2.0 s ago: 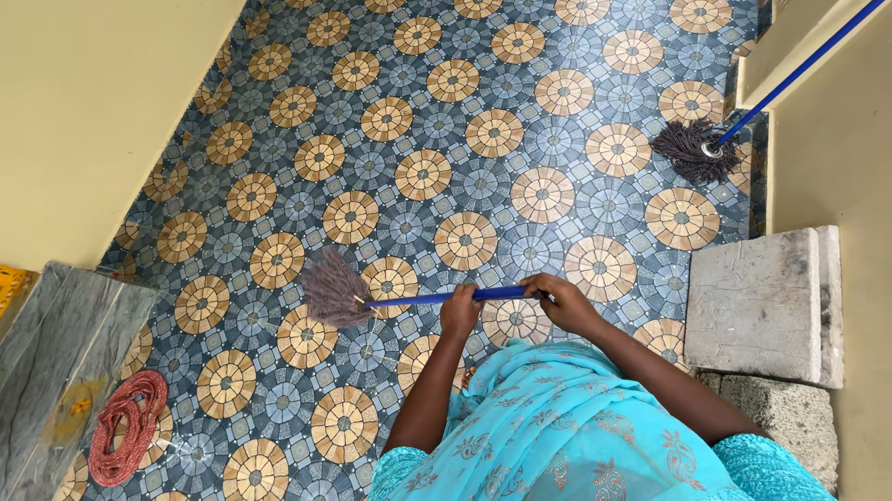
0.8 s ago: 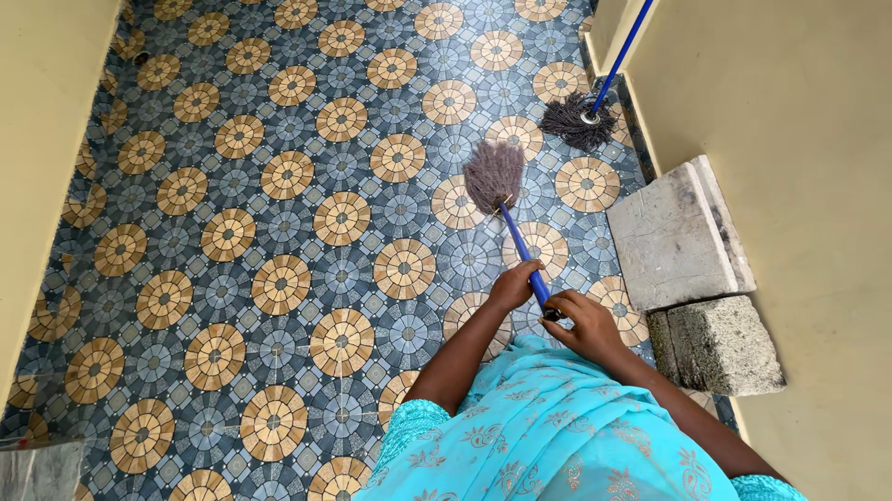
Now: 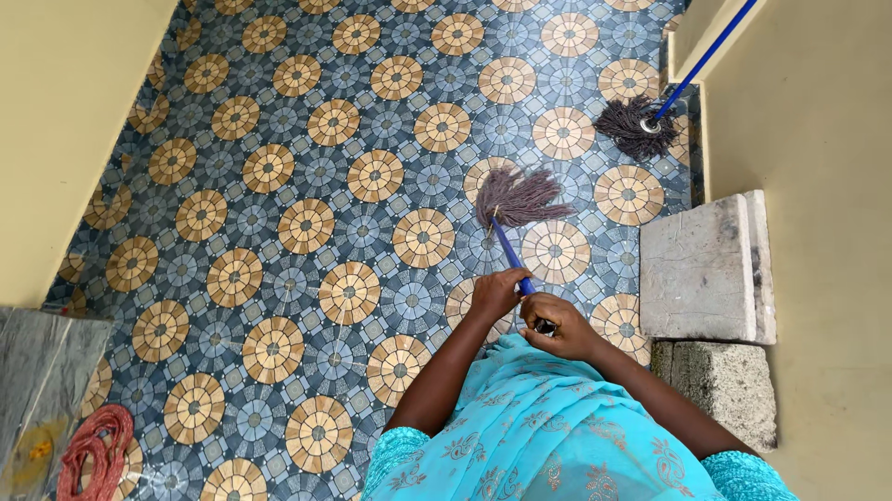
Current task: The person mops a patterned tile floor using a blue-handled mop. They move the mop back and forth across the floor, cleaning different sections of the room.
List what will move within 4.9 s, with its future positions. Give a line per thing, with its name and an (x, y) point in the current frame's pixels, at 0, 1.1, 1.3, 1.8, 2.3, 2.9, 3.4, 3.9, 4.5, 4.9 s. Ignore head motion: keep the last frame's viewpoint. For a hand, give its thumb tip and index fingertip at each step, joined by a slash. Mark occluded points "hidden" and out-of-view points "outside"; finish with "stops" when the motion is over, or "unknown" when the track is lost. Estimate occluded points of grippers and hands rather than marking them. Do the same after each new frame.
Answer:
blue-handled mop with grey-mauve strings: (505, 242) (403, 350) (446, 306) (556, 260) (493, 319) (338, 404) (355, 397) (422, 288) (552, 198) (563, 183)
left hand: (525, 292)/(529, 275) (483, 345)/(473, 330) (521, 324)/(514, 307) (556, 328)/(557, 313) (502, 366)/(508, 351) (415, 392)/(407, 376) (445, 363)/(429, 351) (509, 293)/(501, 279) (589, 260)/(597, 245) (563, 242)/(568, 238)
right hand: (522, 334)/(534, 328) (515, 354)/(533, 352) (548, 342)/(568, 345) (515, 365)/(532, 364) (482, 433)/(501, 418) (447, 406)/(446, 402) (484, 322)/(481, 321) (573, 270)/(573, 265) (604, 291)/(616, 279) (542, 272)/(541, 266)

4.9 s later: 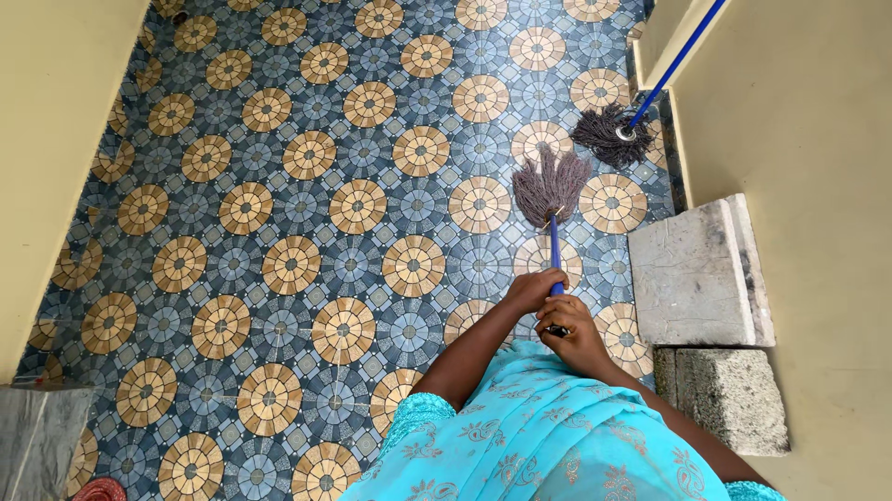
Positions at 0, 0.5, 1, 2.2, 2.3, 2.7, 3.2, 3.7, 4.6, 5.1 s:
blue-handled mop with grey-mauve strings: (555, 237) (459, 234) (333, 279) (415, 236) (442, 220) (541, 216) (503, 230) (376, 260) (348, 323) (462, 230)
left hand: (558, 293)/(563, 288) (474, 288)/(478, 281) (397, 311)/(401, 296) (479, 268)/(483, 256) (497, 262)/(503, 250) (548, 283)/(556, 262) (513, 280)/(519, 266) (430, 289)/(436, 276) (446, 308)/(435, 293) (528, 266)/(531, 253)
right hand: (542, 337)/(540, 331) (464, 342)/(461, 337) (449, 347)/(431, 346) (526, 302)/(513, 287) (533, 304)/(522, 289) (526, 323)/(523, 310) (492, 328)/(500, 318) (469, 325)/(459, 315) (498, 293)/(488, 281) (580, 299)/(581, 281)

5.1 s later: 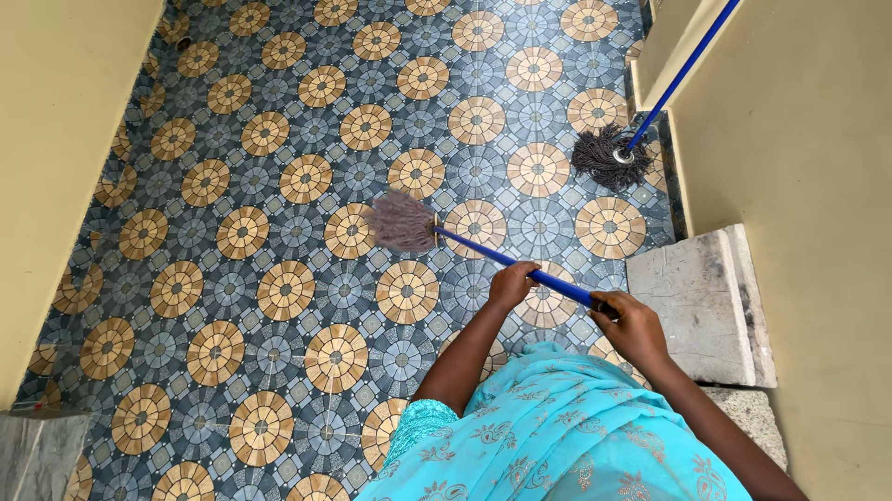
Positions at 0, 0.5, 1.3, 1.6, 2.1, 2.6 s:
blue-handled mop with grey-mauve strings: (471, 245) (486, 252) (387, 375) (340, 473) outside outside
left hand: (537, 280)/(539, 267) (517, 311)/(525, 298) (441, 384)/(432, 368) (420, 430)/(401, 419) (414, 496)/(388, 493) (415, 419)/(388, 410)
right hand: (592, 314)/(593, 296) (546, 362)/(548, 343) (480, 418)/(473, 394) (460, 429)/(440, 405) (427, 444)/(411, 434) (436, 365)/(426, 354)

